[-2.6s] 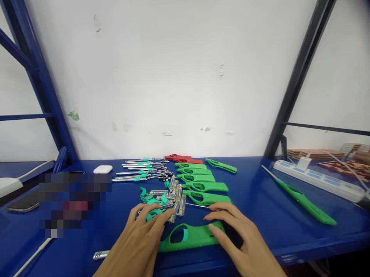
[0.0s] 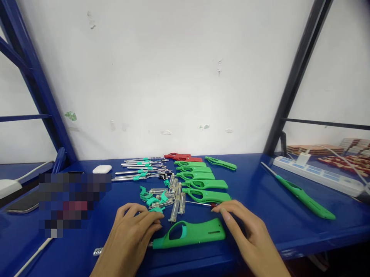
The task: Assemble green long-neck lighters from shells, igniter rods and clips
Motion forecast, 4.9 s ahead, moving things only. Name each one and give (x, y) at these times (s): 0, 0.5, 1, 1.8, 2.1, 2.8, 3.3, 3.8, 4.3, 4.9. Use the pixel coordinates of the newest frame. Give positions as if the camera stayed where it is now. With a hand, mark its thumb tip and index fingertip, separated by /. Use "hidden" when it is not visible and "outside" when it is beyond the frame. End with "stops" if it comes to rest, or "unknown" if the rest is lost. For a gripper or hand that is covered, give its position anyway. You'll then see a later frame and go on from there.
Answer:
small screwdriver with red and clear handle: (206, 205) (206, 205) (211, 205) (211, 206) (213, 206) (209, 227) (211, 226) stops
left hand: (156, 215)/(164, 219) (151, 217)/(164, 216) (152, 222)/(163, 213) (155, 215)/(166, 222) (162, 218)/(170, 219) (170, 225)/(174, 221) (172, 226)/(175, 223) (171, 228)/(176, 227) (173, 229)/(177, 230) (173, 229)/(177, 231)
right hand: (221, 211)/(214, 214) (222, 208)/(215, 210) (219, 209)/(218, 205) (221, 208)/(220, 208) (226, 208)/(222, 211) (226, 223)/(220, 222) (229, 223)/(221, 222) stops

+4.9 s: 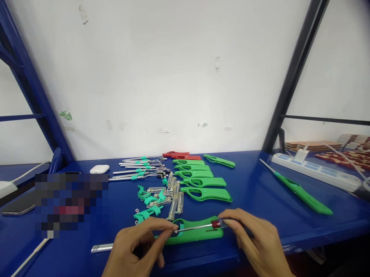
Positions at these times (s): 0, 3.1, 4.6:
small screwdriver with red and clear handle: (207, 225) (232, 227) (230, 200)
left hand: (170, 228)/(175, 230) (189, 231)/(202, 227) (211, 215)/(221, 224)
right hand: (227, 220)/(220, 220) (253, 228)/(258, 230) (230, 199)/(230, 194)

